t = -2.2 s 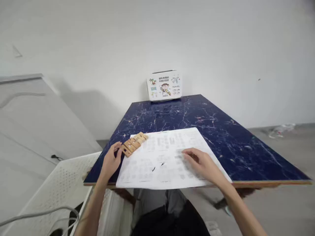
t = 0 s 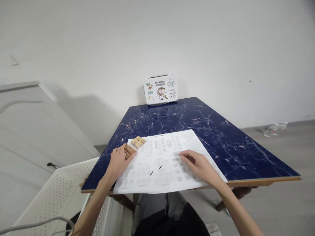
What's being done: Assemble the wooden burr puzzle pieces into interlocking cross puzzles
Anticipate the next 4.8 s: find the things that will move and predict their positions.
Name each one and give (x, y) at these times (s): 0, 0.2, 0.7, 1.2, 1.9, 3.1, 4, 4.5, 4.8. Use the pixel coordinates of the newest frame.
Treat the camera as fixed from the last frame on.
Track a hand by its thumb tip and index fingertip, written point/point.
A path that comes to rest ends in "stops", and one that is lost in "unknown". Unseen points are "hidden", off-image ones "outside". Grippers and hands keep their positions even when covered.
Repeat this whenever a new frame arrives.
darker wooden slotted plank: (126, 154) (127, 157) (149, 162) (171, 163) (163, 163) (156, 158) (159, 162) (162, 165) (163, 166)
darker wooden plank with side notch: (128, 151) (129, 153) (153, 160) (175, 161) (168, 161) (161, 164) stops
darker wooden notched crossbar: (131, 149) (132, 151) (155, 157) (177, 158) (176, 158) (166, 152) (168, 160) (169, 163) (168, 165)
left hand: (134, 153)/(127, 145) (135, 156)/(127, 146) (159, 164)/(152, 147) (182, 168)/(175, 145) (168, 174)/(161, 151) (159, 165)/(150, 148) (164, 175)/(154, 149) (167, 183)/(160, 151) (168, 184)/(161, 152)
right hand: (182, 157)/(179, 158) (183, 157)/(179, 157) (183, 157)/(179, 157) (182, 156)/(179, 156) (180, 159)/(178, 156) (171, 153)/(174, 162) (172, 155)/(176, 164) stops

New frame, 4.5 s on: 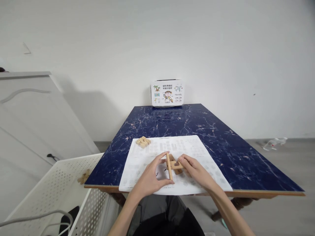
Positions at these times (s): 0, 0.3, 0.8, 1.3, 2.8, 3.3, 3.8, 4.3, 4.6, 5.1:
darker wooden slotted plank: (169, 167) (170, 167) (171, 168) (171, 168) (176, 166) (188, 154) (190, 154) (185, 156) hidden hidden
darker wooden plank with side notch: (176, 165) (176, 165) (176, 165) (176, 165) (176, 165) (176, 165) (178, 163) (181, 154) (187, 152) (186, 154)
darker wooden notched crossbar: (176, 165) (175, 166) (172, 168) (172, 168) (171, 166) (183, 152) (185, 152) (180, 158) (180, 160) (180, 161)
left hand: (174, 184)/(168, 152) (175, 185)/(170, 153) (176, 186)/(170, 154) (176, 187)/(169, 155) (180, 183)/(175, 153) (180, 188)/(168, 150) (181, 177)/(176, 149) (185, 166)/(174, 139) (192, 166)/(181, 135) (191, 167)/(181, 139)
right hand: (179, 158)/(184, 168) (179, 158)/(182, 168) (178, 159)/(179, 168) (177, 160)/(179, 169) (179, 159)/(177, 166) (192, 152)/(190, 156) (195, 154)/(191, 156) (189, 159)/(186, 161) (188, 161)/(186, 162) (188, 162)/(185, 164)

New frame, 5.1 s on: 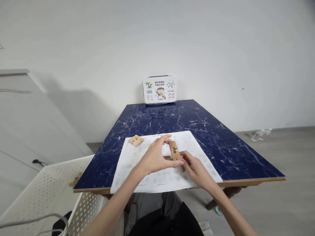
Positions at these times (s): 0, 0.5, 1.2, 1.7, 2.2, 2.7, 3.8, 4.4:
darker wooden slotted plank: hidden hidden (174, 155) (173, 156) (171, 156) (187, 138) (189, 133) (189, 133)
darker wooden plank with side notch: (175, 151) (174, 150) (174, 157) (174, 159) (172, 159) (188, 140) (189, 134) (189, 134)
darker wooden notched crossbar: (172, 159) (173, 158) (172, 158) (172, 158) (171, 157) (186, 137) (189, 132) (189, 132)
pale wooden notched block: (133, 142) (133, 142) (133, 142) (133, 142) (133, 142) (134, 143) (156, 158) (155, 160)
pale wooden notched block: (136, 140) (136, 140) (136, 140) (136, 140) (136, 140) (137, 141) (160, 157) (160, 159)
pale wooden notched block: (139, 138) (139, 138) (139, 138) (139, 138) (139, 138) (139, 139) (163, 156) (164, 158)
left hand: (182, 164)/(172, 136) (184, 164)/(174, 136) (181, 171)/(173, 142) (179, 174)/(174, 147) (177, 171)/(170, 142) (142, 147)/(136, 136) (167, 167)/(164, 147) (159, 171)/(157, 153)
right hand: (180, 158)/(177, 160) (180, 160)/(177, 161) (180, 159)/(177, 161) (180, 159)/(178, 162) (180, 157)/(178, 162) (192, 136)/(193, 139) (169, 164)/(164, 151) (164, 167)/(162, 152)

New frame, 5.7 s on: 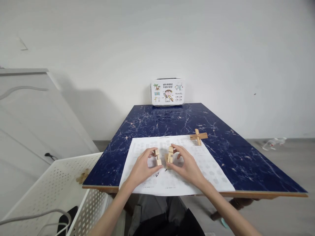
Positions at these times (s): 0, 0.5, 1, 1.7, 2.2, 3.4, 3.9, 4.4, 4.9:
pale wooden notched block: (158, 157) (157, 157) (157, 158) (157, 158) (157, 158) (153, 159) (152, 157) (156, 156) (164, 155)
pale wooden notched block: (167, 161) (167, 161) (168, 160) (161, 156) (164, 155) (163, 156) stops
pale wooden notched block: (170, 155) (176, 150) (177, 152) (173, 155) (172, 156) (171, 156) (171, 157) (170, 157) (172, 155)
left hand: (162, 167)/(158, 149) (160, 164)/(156, 150) (171, 172)/(170, 150) (162, 163)/(163, 151) (166, 163)/(168, 155) (160, 166)/(165, 155) (155, 166)/(152, 148) (156, 162)/(157, 147) (167, 163)/(161, 145)
right hand: (170, 162)/(170, 145) (173, 156)/(177, 142) (175, 157)/(177, 145) (171, 161)/(171, 148) (170, 162)/(170, 150) (170, 162)/(170, 150) (170, 163)/(170, 150) (170, 166)/(170, 149) (171, 163)/(170, 147)

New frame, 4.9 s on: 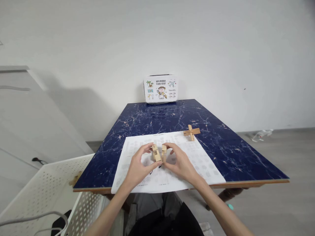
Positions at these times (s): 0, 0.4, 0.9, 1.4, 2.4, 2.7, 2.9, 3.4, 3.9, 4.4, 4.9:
pale wooden notched block: (156, 153) (164, 152) (164, 151) (161, 151) (157, 149) (157, 148) (157, 149) (150, 153) (141, 158) stops
pale wooden notched block: (164, 153) (166, 148) (168, 148) (168, 150) (163, 148) (163, 149) (163, 149) (150, 145) (140, 153) stops
left hand: (160, 162)/(154, 143) (168, 156)/(161, 144) (172, 155)/(168, 148) (169, 153)/(168, 155) (160, 150)/(165, 150) (160, 150)/(164, 156) (160, 151)/(161, 162) (150, 147)/(152, 142) (149, 166)/(144, 149) (146, 162)/(138, 147) (146, 162)/(140, 147)
right hand: (164, 161)/(163, 145) (168, 159)/(165, 144) (169, 160)/(166, 145) (164, 161)/(165, 146) (166, 156)/(163, 155) (166, 154)/(163, 157) (166, 153)/(164, 157) (156, 145)/(154, 151) (145, 149)/(147, 157) (156, 163)/(154, 152) (158, 164)/(155, 153)

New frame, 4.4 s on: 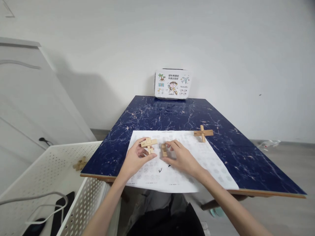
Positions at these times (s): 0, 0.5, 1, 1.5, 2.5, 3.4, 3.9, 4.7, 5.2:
pale wooden notched block: (150, 148) (151, 149) (151, 149) (152, 150) (156, 158) (154, 160) (180, 149) (214, 143) (214, 143)
pale wooden notched block: (164, 151) (165, 152) (165, 150) (160, 149) (157, 156) (156, 159) (181, 149) (217, 144) (217, 144)
pale wooden notched block: (149, 142) (150, 143) (150, 143) (151, 144) (155, 152) (152, 155) (178, 146) (214, 141) (214, 141)
left hand: (156, 155)/(148, 139) (157, 155)/(149, 139) (157, 157)/(150, 139) (158, 157)/(150, 139) (158, 165)/(158, 148) (159, 171)/(156, 147) (157, 161)/(155, 144) (157, 154)/(158, 151) (160, 149)/(159, 147)
right hand: (165, 158)/(164, 146) (168, 159)/(165, 147) (169, 151)/(168, 150) (164, 150)/(163, 152) (159, 160)/(159, 162) (161, 155)/(163, 166) (187, 147)/(185, 158) (208, 153)/(210, 159) (204, 155)/(205, 162)

